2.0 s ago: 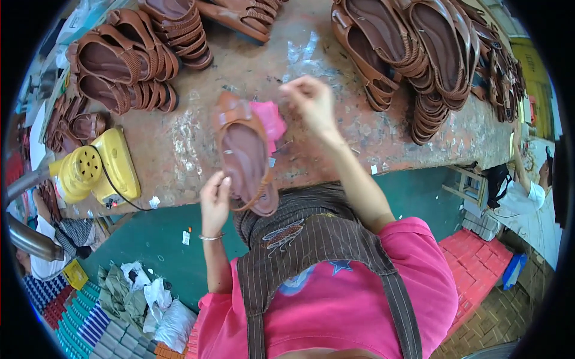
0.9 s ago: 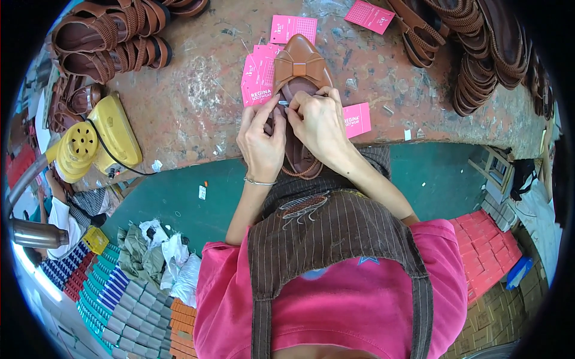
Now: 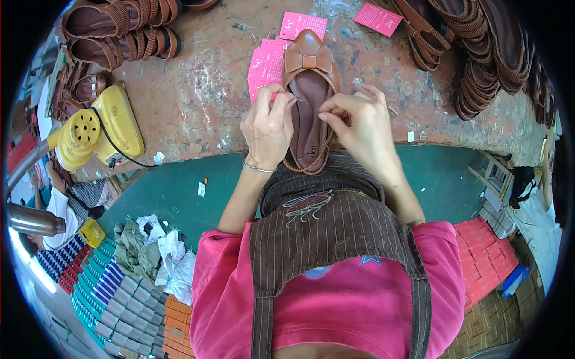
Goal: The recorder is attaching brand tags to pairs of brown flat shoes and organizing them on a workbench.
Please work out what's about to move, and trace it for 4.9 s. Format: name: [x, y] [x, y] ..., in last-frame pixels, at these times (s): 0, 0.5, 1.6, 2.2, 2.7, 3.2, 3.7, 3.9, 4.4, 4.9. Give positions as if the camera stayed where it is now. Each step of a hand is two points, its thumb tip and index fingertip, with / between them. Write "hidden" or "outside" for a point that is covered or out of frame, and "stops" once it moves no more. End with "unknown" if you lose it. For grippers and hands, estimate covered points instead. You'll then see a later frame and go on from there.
brown flat shoe with bow: [309, 101] [313, 100] [310, 100] [310, 100] [309, 101] [175, 102] [170, 110] stops
brown flat shoe with bow: [508, 40] [508, 40] [508, 40] [508, 40] [508, 40] hidden [221, 109] [279, 96] [273, 93] [276, 90]
brown flat shoe with bow: hidden hidden hidden hidden hidden hidden [235, 58] [302, 80] [304, 82] hidden
brown flat shoe with bow: hidden hidden hidden hidden hidden hidden [255, 44] [271, 52] [311, 75] hidden
pink brand tag: [348, 124] [338, 126] [315, 119] [309, 120] [293, 92] [175, 93] [170, 97] stops
pink brand tag: [378, 19] [378, 19] [378, 19] [378, 19] [378, 19] [378, 19] [378, 19] [365, 19] [345, 10] [338, 62]
left hand: [294, 101]/[291, 97] [294, 92]/[296, 89] [293, 104]/[288, 91] [290, 101]/[282, 91] [288, 104]/[271, 89] [169, 119]/[168, 114] [257, 112]/[234, 88] [272, 113]/[249, 84] [251, 115]/[236, 84] [249, 109]/[251, 84]
right hand: [326, 115]/[327, 112] [332, 115]/[320, 106] [307, 104]/[307, 98] [303, 105]/[305, 99] [444, 48]/[492, 44] unknown

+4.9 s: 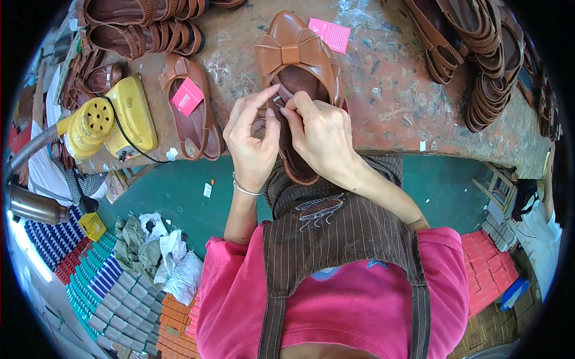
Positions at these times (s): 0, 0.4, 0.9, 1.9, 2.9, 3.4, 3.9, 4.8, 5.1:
brown flat shoe with bow: [298, 94] [296, 94] [298, 94] [294, 94] [294, 95] [294, 95] [290, 99] [181, 99] [185, 100]
pink brand tag: [359, 71] [350, 112] [346, 106] hidden [309, 142] [302, 140] [309, 109] [190, 97] [193, 97]
pink brand tag: [330, 35] [330, 35] [330, 35] [330, 35] [330, 35] [330, 35] [330, 35] [405, 58] [385, 100]
left hand: [270, 112]/[274, 87] [272, 111]/[273, 86] [272, 111]/[274, 86] [276, 104]/[273, 91] [278, 116]/[285, 105] [282, 122]/[276, 100] [281, 114]/[255, 98] [166, 109]/[156, 102] [273, 117]/[278, 99]
right hand: [288, 111]/[296, 111] [288, 107]/[297, 109] [288, 110]/[296, 110] [290, 98]/[295, 96] [305, 120]/[297, 114] [296, 119]/[299, 116] [361, 34]/[359, 27] [430, 64]/[424, 53] [307, 128]/[305, 119]

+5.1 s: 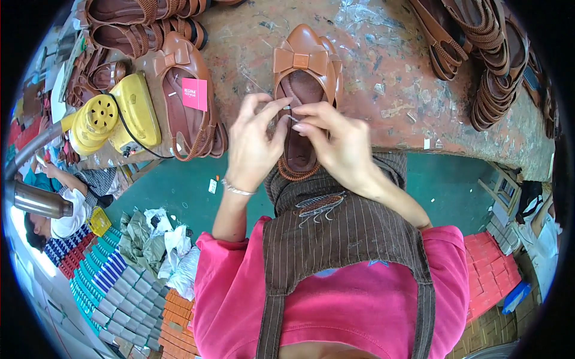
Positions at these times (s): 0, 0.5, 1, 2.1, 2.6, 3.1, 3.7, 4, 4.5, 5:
brown flat shoe with bow: [304, 99] [300, 101] [300, 101] [302, 101] [302, 101] [302, 101] [308, 95] [152, 73] [186, 111] [166, 96]
pink brand tag: [384, 96] [361, 142] [360, 143] [312, 140] [313, 142] [315, 148] [324, 110] [193, 76] [271, 136] [177, 133]
pink brand tag: hidden hidden hidden hidden hidden hidden hidden [305, 57] [304, 48] [288, 55]
left hand: [272, 114]/[277, 96] [277, 118]/[282, 95] [281, 109]/[278, 105] [290, 121]/[289, 103] [291, 121]/[283, 106] [290, 120]/[276, 118] [272, 108]/[265, 116] [147, 96]/[147, 99] [202, 109]/[196, 96] [148, 109]/[145, 108]
right hand: [305, 124]/[303, 115] [295, 118]/[304, 120] [296, 111]/[303, 114] [300, 118]/[299, 111] [296, 121]/[297, 118] [295, 126]/[296, 122] [367, 85]/[370, 85] [355, 79]/[358, 75] [297, 65]/[301, 62] [285, 41]/[293, 38]

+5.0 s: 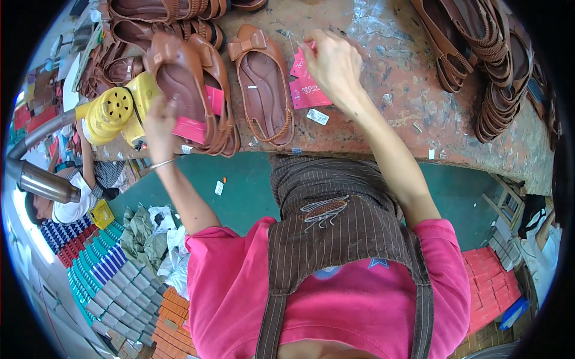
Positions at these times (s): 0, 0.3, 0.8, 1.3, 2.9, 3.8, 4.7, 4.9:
brown flat shoe with bow: [262, 86] [262, 86] [291, 102] [337, 114] stops
pink brand tag: [190, 129] [197, 116] stops
pink brand tag: [303, 61] [331, 51] hidden hidden [397, 160] hidden hidden hidden
left hand: [164, 103]/[160, 102] [174, 114]/[165, 110] [272, 125]/[276, 94] [305, 125]/[304, 107] [320, 129]/[324, 111] [319, 129]/[321, 112] [325, 120]/[325, 115] [326, 124]/[327, 120]
right hand: [301, 48]/[309, 45] [285, 37]/[297, 34] [415, 49]/[416, 38] [338, 131]/[341, 129] [341, 130]/[348, 129] [333, 127]/[341, 129] [341, 127]/[344, 124] [354, 139]/[355, 136]

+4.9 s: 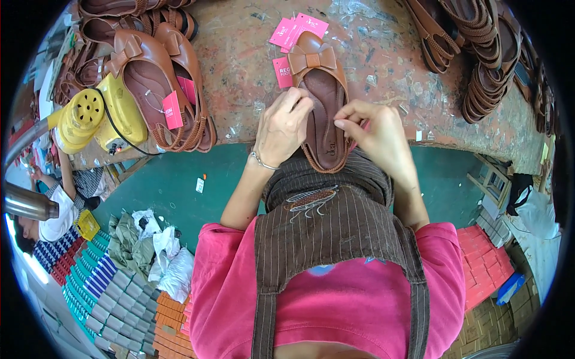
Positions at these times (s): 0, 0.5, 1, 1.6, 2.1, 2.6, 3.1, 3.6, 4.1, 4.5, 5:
brown flat shoe with bow: [320, 101] [323, 101] [322, 101] [322, 101] [322, 101] [121, 78] [128, 83] stops
brown flat shoe with bow: [470, 13] [470, 13] [470, 13] [470, 13] [470, 13] outside [495, 12] [145, 186] [263, 90] [312, 75] [307, 75]
stack of brown flat shoes: [485, 42] [485, 42] [485, 42] [485, 42] [485, 42] [468, 17] [478, 38] [179, 111] [313, 75] [348, 69] [353, 65]
pink brand tag: hidden [358, 132] [330, 128] [310, 133] [310, 131] [180, 105] [168, 107] stops
pink brand tag: hidden hidden hidden hidden hidden [317, 22] [317, 22] [317, 22] [350, 47] [421, 39] hidden
pink brand tag: hidden hidden hidden hidden hidden [291, 25] [291, 25] [291, 25] [351, 50] [403, 47] [403, 47]
pink brand tag: [283, 72] [283, 72] [283, 72] [283, 72] [283, 72] [283, 72] [283, 72] [291, 70] [353, 55] [401, 60] [401, 60]
left hand: [307, 109]/[308, 105] [307, 101]/[309, 94] [308, 102]/[313, 94] [304, 110]/[302, 94] [299, 105]/[288, 91] [133, 105]/[130, 99] [138, 94]/[109, 86] [210, 170]/[198, 151] [294, 132]/[270, 96] [306, 121]/[276, 75] [278, 102]/[253, 82]
right hand: [339, 124]/[340, 120] [363, 119]/[352, 111] [324, 103]/[321, 99] [312, 109]/[318, 104] [323, 105]/[327, 82] [473, 9]/[486, 4] unknown

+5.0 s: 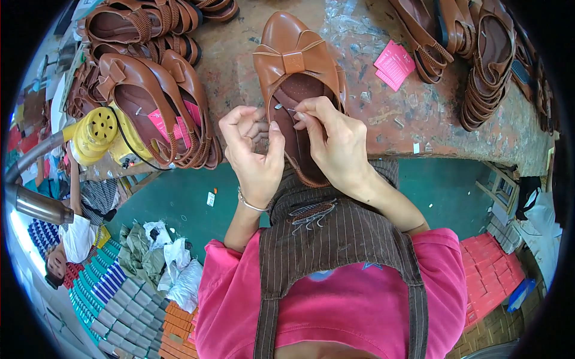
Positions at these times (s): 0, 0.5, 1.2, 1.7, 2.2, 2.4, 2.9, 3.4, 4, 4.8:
brown flat shoe with bow: [299, 99] [300, 98] [301, 98] [303, 97] [303, 97] [303, 97] [303, 97] [302, 97] [135, 100] [136, 104]
pink brand tag: hidden hidden hidden [327, 163] [312, 157] [319, 156] [321, 158] [319, 126] [152, 106] [154, 114]
pink brand tag: [395, 61] [395, 61] [395, 61] [395, 61] [395, 61] [395, 61] [395, 61] [382, 58] [383, 42] [403, 142]
pink brand tag: hidden hidden hidden hidden hidden hidden hidden hidden [383, 48] [363, 45]
left hand: [275, 125]/[251, 108] [273, 124]/[264, 126] [283, 110]/[276, 111] [272, 108]/[266, 116] [287, 129]/[291, 110] [290, 134]/[283, 105] [291, 132]/[279, 109] [278, 126]/[275, 120] [131, 112]/[134, 108] [369, 139]/[370, 131]
right hand: [302, 114]/[302, 107] [296, 113]/[301, 110] [299, 113]/[296, 107] [336, 151]/[328, 145] [306, 132]/[304, 123] [301, 133]/[300, 125] [301, 133]/[300, 124] [399, 50]/[397, 40] [396, 41]/[400, 37] [407, 121]/[414, 110]

